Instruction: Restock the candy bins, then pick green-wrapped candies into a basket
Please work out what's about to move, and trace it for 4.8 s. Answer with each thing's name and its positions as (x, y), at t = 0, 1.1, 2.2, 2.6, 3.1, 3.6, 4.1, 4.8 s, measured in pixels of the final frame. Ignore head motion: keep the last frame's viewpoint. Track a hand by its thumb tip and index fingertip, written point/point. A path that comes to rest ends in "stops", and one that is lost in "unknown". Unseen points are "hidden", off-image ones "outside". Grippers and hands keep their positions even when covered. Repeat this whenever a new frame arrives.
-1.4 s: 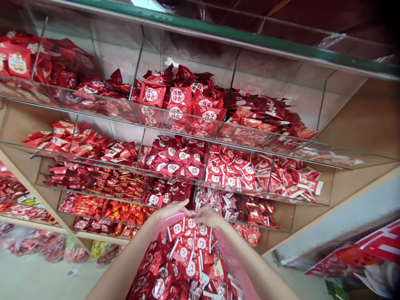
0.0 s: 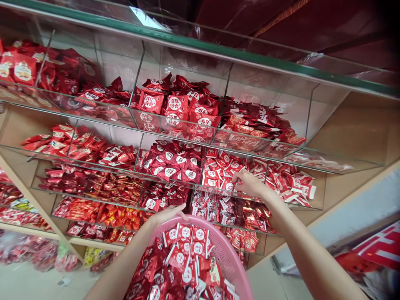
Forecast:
red and white candy packet: hidden hidden hidden (220, 175) (220, 182) (173, 237) (170, 242) (170, 240)
right hand: (238, 187)/(233, 183) (199, 233)/(202, 234) (221, 176)/(227, 185) (218, 174)/(223, 182) (229, 185)/(235, 195) (181, 231)/(186, 238) (182, 231)/(186, 241) (224, 179)/(223, 184)

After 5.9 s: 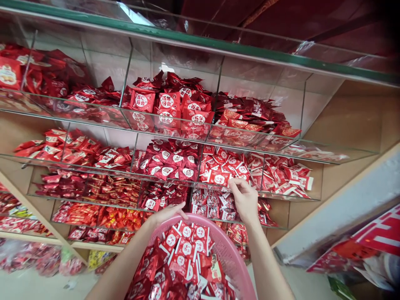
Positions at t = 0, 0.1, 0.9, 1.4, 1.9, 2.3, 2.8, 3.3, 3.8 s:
red and white candy packet: (219, 178) (218, 184) (199, 255) (199, 263) stops
right hand: (230, 182)/(228, 184) (228, 189)/(226, 192) (204, 247)/(210, 254) (204, 242)/(207, 251) (208, 175)/(210, 182) (208, 174)/(206, 177) (220, 175)/(218, 174) (217, 175)/(219, 178) (227, 182)/(233, 174)

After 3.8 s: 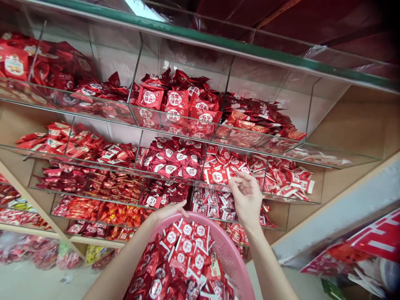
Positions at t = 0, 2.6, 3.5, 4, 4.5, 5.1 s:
red and white candy packet: hidden (216, 174) (193, 228) (195, 237) (198, 241) (198, 242)
right hand: (231, 181)/(236, 174) (219, 172)/(221, 172) (203, 227)/(202, 231) (192, 242)/(192, 247) (203, 193)/(212, 204) (217, 175)/(221, 183)

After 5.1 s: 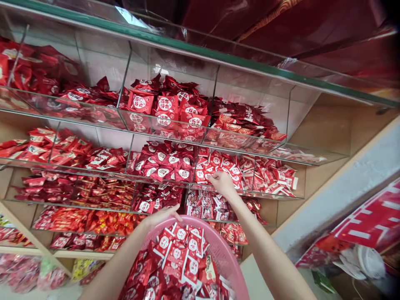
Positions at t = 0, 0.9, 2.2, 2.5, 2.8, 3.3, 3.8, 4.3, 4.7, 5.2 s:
pink plastic basket of candies: (183, 265) (183, 261) (185, 270) (185, 268) (183, 266) (182, 267) (182, 259) (186, 257) (186, 257) (186, 265)
red and white candy packet: hidden (206, 178) (196, 226) (181, 234) (181, 239) stops
right hand: (210, 177)/(214, 185) (203, 181)/(211, 186) (197, 214)/(196, 220) (183, 228)/(179, 235) (178, 227)/(172, 231) (197, 213)/(194, 215) (205, 211)/(201, 211) (233, 176)/(234, 174) (234, 165)/(233, 172) (234, 161)/(235, 165)

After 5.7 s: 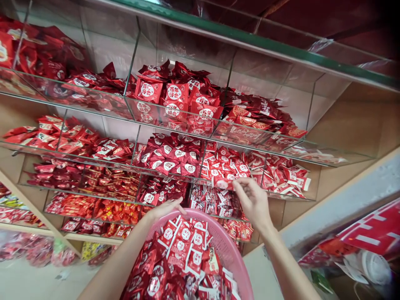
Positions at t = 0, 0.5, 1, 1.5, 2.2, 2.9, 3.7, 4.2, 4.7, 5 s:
red and white candy packet: (223, 183) (192, 218) (192, 220) (192, 220) (192, 220) (192, 220) (193, 220) hidden hidden hidden
red and white candy packet: hidden hidden hidden hidden hidden hidden hidden (242, 171) (190, 207) (171, 227)
right hand: (234, 185)/(233, 184) (199, 213)/(203, 218) (200, 216)/(203, 218) (236, 173)/(235, 176) (242, 171)/(242, 168) (250, 172)/(237, 160) (248, 177)/(233, 159) (246, 178)/(235, 158) (195, 217)/(183, 203) (176, 231)/(169, 225)

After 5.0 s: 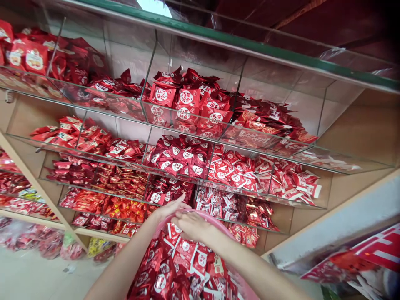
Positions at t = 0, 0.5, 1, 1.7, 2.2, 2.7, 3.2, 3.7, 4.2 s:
pink plastic basket of candies: (191, 262) (191, 259) (191, 259) (190, 260) (190, 263) (187, 262) (191, 257) stops
red and white candy packet: hidden hidden hidden (236, 177) (190, 224) (190, 235) stops
right hand: (182, 231)/(175, 224) (182, 230)/(174, 219) (240, 176)/(240, 176) (240, 175)/(245, 183) (196, 221)/(202, 226) (185, 230)/(192, 235) (226, 183)/(229, 183) (219, 176)/(219, 174) (223, 169)/(224, 172)

